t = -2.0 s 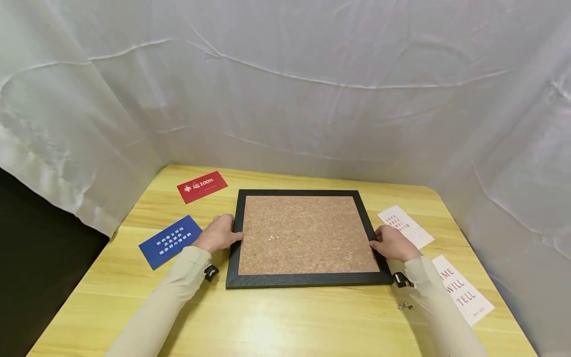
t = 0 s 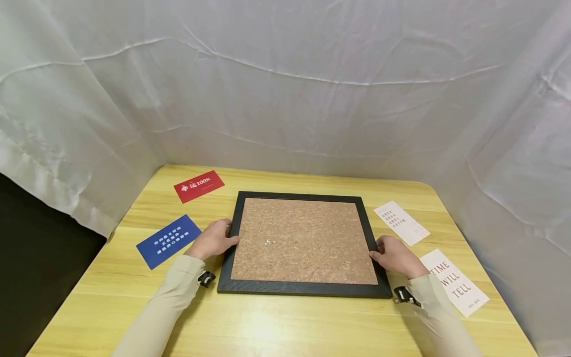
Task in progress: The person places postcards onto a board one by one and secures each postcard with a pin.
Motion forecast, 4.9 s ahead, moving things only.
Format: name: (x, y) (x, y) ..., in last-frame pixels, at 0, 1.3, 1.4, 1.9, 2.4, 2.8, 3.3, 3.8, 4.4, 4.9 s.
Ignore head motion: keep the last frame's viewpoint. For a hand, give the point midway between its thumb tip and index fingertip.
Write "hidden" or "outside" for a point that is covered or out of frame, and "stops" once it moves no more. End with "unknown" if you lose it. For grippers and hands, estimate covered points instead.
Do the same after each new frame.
left hand: (240, 232) (239, 232) (238, 232) (239, 233) (239, 233) (239, 233) (239, 233) (239, 231) (212, 205) (192, 185)
right hand: (374, 250) (375, 243) (376, 236) (376, 219) (369, 221) (368, 224) stops

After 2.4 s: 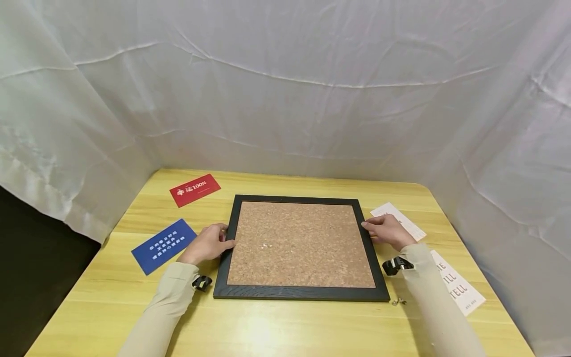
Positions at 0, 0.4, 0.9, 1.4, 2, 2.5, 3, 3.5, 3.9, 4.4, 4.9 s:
left hand: (236, 237) (235, 237) (236, 237) (235, 235) (209, 209) (188, 189) (181, 184) (185, 195) (187, 201) (186, 201) (184, 205)

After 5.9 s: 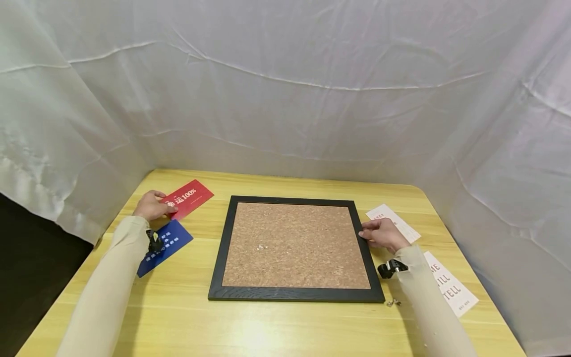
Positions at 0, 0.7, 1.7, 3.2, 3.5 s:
red postcard with white lettering: (187, 199) (187, 198) (189, 192) (219, 191) (224, 193)
left hand: (171, 203) (169, 199) (172, 191) (200, 188) (203, 188)

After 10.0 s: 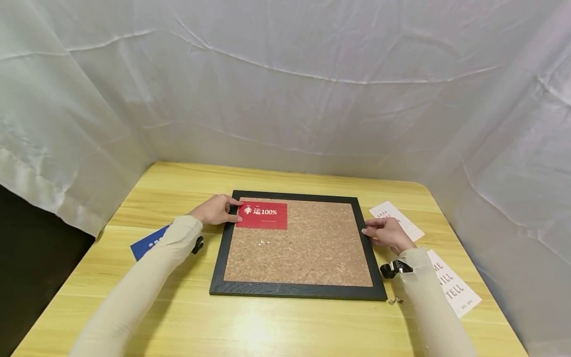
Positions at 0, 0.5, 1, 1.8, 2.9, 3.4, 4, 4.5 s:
right hand: (365, 228) (365, 228) (365, 228) (381, 234) (400, 300) (400, 301) (400, 297) (405, 288)

